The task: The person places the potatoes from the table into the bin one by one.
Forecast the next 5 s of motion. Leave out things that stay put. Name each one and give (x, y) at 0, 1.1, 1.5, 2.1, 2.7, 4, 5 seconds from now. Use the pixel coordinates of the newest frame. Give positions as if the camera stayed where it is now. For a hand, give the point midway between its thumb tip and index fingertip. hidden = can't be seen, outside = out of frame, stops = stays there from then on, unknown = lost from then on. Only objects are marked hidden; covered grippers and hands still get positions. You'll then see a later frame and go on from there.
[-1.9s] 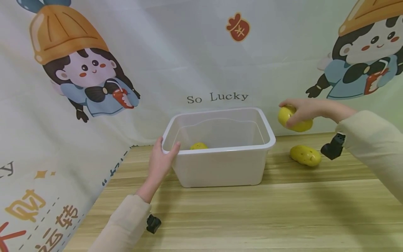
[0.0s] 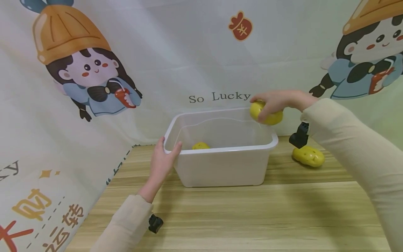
yellow potato: (266, 113) (248, 116) (244, 118) (239, 122) hidden hidden hidden
right hand: (244, 111) (230, 116) (226, 118) (222, 122) (218, 119) (266, 120) (283, 141)

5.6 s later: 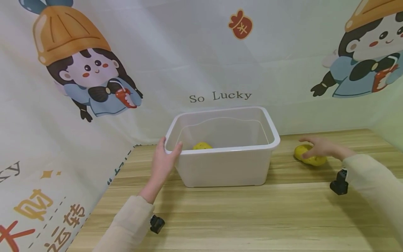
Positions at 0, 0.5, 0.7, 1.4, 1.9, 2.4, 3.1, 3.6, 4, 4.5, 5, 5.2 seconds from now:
yellow potato: (310, 155) (310, 155) (310, 155) (310, 155) (311, 151) (310, 144) (304, 130) (299, 122) (295, 117) (289, 113) (282, 111) (279, 110)
right hand: (288, 148) (288, 149) (288, 151) (289, 150) (290, 147) (290, 140) (284, 128) (278, 120) (275, 116) (269, 112) (263, 110) (260, 110)

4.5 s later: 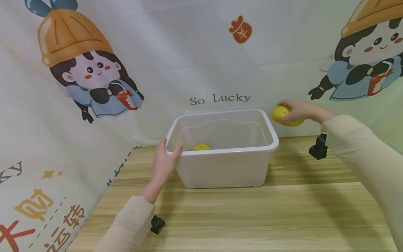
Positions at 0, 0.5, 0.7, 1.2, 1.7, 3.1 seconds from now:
yellow potato: (288, 115) (281, 113) (278, 113) (269, 113) (260, 113) (242, 144)
right hand: (268, 114) (262, 112) (259, 112) (251, 112) (243, 112) (222, 112)

